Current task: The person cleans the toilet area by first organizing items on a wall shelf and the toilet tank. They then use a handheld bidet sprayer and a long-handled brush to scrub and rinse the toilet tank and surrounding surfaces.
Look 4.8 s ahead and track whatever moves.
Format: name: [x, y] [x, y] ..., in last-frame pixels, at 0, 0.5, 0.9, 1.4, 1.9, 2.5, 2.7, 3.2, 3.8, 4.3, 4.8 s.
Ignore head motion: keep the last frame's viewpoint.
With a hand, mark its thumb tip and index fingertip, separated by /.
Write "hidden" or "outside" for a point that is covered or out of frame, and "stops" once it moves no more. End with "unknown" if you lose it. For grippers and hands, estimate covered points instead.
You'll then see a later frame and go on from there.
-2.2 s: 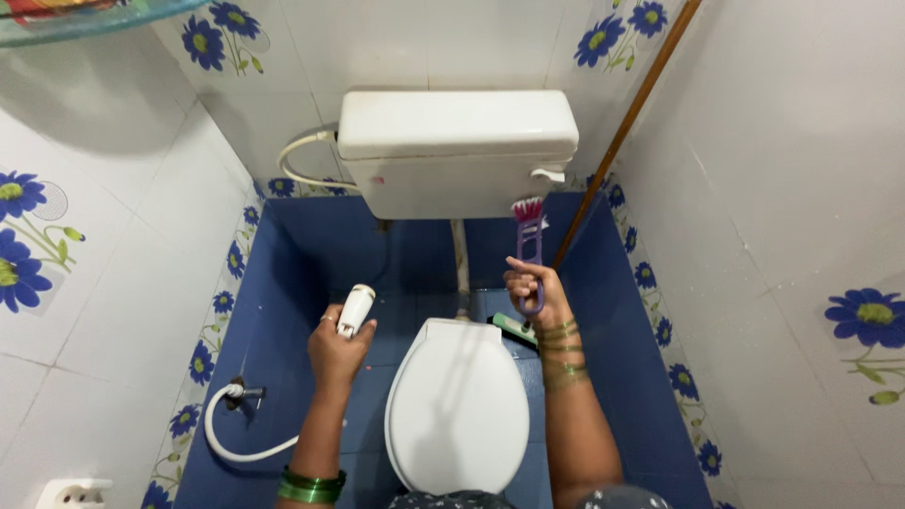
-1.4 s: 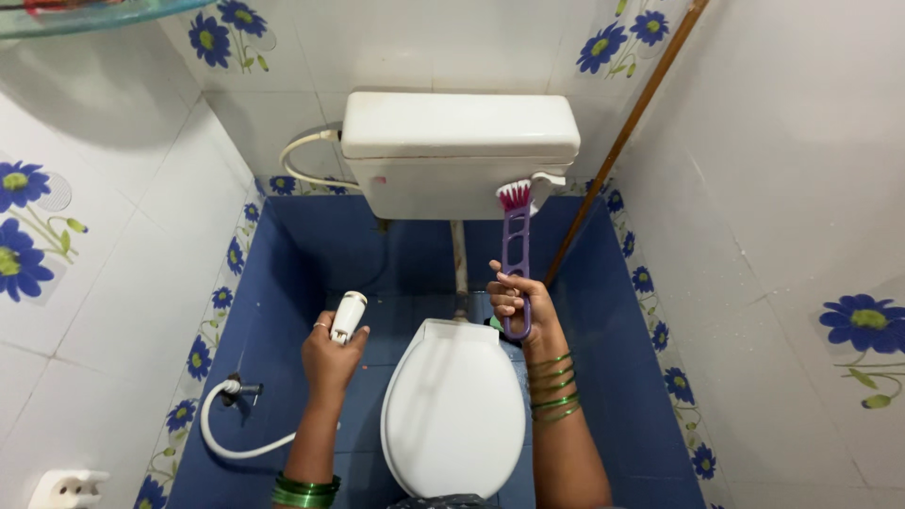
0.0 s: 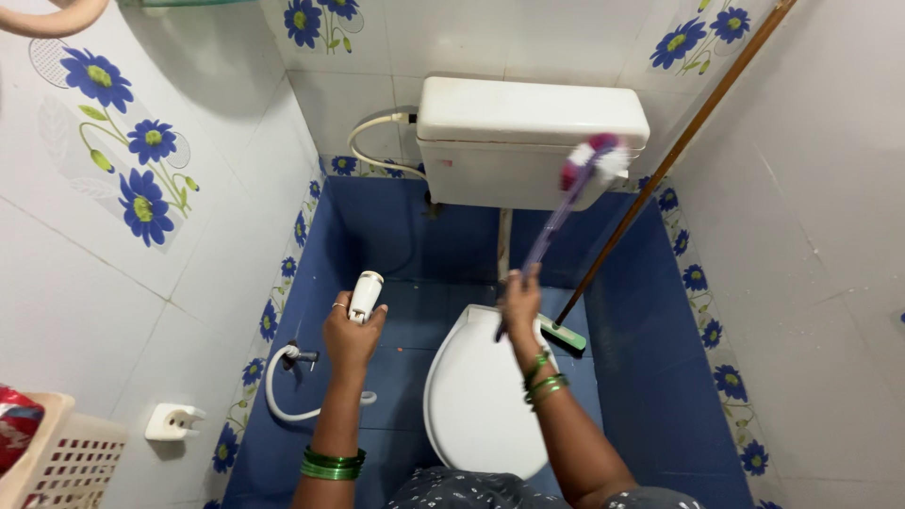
white handheld bidet sprayer: [363, 300] [327, 311] [340, 300] [365, 294] [383, 291] [400, 286] [403, 286] [411, 285] [416, 288] [362, 264] [377, 265]
purple long-handled toilet brush: [557, 223] [537, 228] [463, 244] [581, 234] [665, 196] [642, 192] [623, 185] [614, 196] [569, 194] [508, 191] [614, 200]
left hand: [384, 306]/[361, 298] [347, 314]/[323, 310] [359, 306]/[337, 299] [384, 302]/[363, 295] [403, 297]/[383, 292] [418, 290]/[399, 287] [421, 290]/[401, 287] [426, 294]/[407, 287] [432, 295]/[411, 288] [383, 269]/[359, 266] [397, 268]/[374, 265]
right hand: [511, 271]/[527, 264] [487, 290]/[507, 269] [459, 319]/[472, 292] [635, 309]/[638, 261] [719, 243]/[720, 205] [697, 235]/[705, 204] [672, 227]/[680, 192] [655, 238]/[664, 204] [619, 234]/[627, 197] [562, 235]/[573, 200] [657, 249]/[672, 211]

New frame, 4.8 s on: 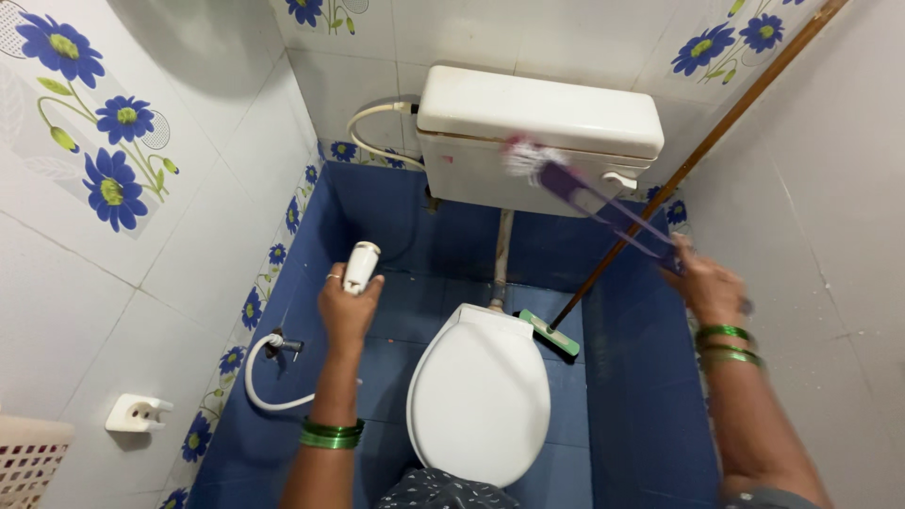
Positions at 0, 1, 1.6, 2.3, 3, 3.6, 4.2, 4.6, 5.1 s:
white handheld bidet sprayer: [359, 270] [382, 278] [383, 272] [389, 270] [388, 248] [418, 259] [396, 269] [381, 267] [362, 270]
purple long-handled toilet brush: [615, 216] [535, 209] [512, 209] [518, 213] [510, 212] [534, 215] [513, 223] [619, 234] [456, 171]
left hand: [380, 275]/[356, 269] [402, 286]/[379, 278] [401, 281]/[379, 273] [412, 276]/[387, 268] [407, 259]/[384, 250] [437, 270]/[414, 261] [415, 278]/[393, 269] [403, 275]/[380, 268] [382, 278]/[360, 270]
right hand: [655, 272]/[674, 234] [590, 265]/[608, 229] [565, 263]/[583, 229] [569, 267]/[590, 232] [556, 268]/[573, 232] [581, 275]/[602, 242] [559, 278]/[579, 246] [637, 314]/[662, 283] [497, 231]/[512, 202]

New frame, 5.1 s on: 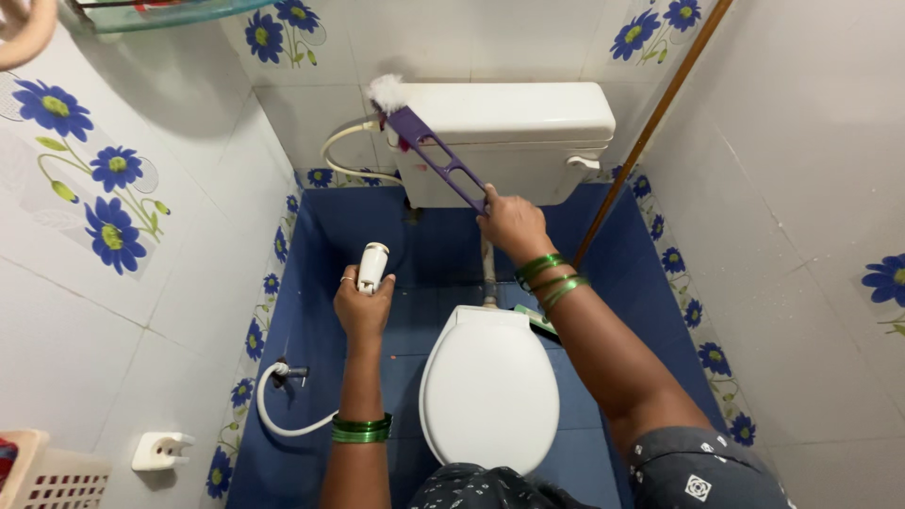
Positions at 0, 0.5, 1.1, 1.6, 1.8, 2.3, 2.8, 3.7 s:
white handheld bidet sprayer: [371, 270] [322, 275] [324, 243] [350, 197] [384, 192] [516, 212] [415, 210] [429, 252]
purple long-handled toilet brush: [443, 167] [489, 141] [492, 153] [571, 198] [592, 198] [671, 221] [624, 221] [617, 230]
left hand: [390, 275]/[368, 270] [342, 276]/[318, 273] [342, 249]/[319, 247] [362, 200]/[343, 204] [394, 199]/[376, 200] [520, 222]/[504, 217] [426, 217]/[407, 220] [435, 260]/[422, 259]
right hand: [490, 216]/[499, 188] [500, 181]/[508, 175] [506, 201]/[520, 186] [556, 261]/[584, 238] [583, 270]/[606, 248] [647, 289]/[672, 266] [613, 296]/[634, 267] [610, 298]/[618, 263]

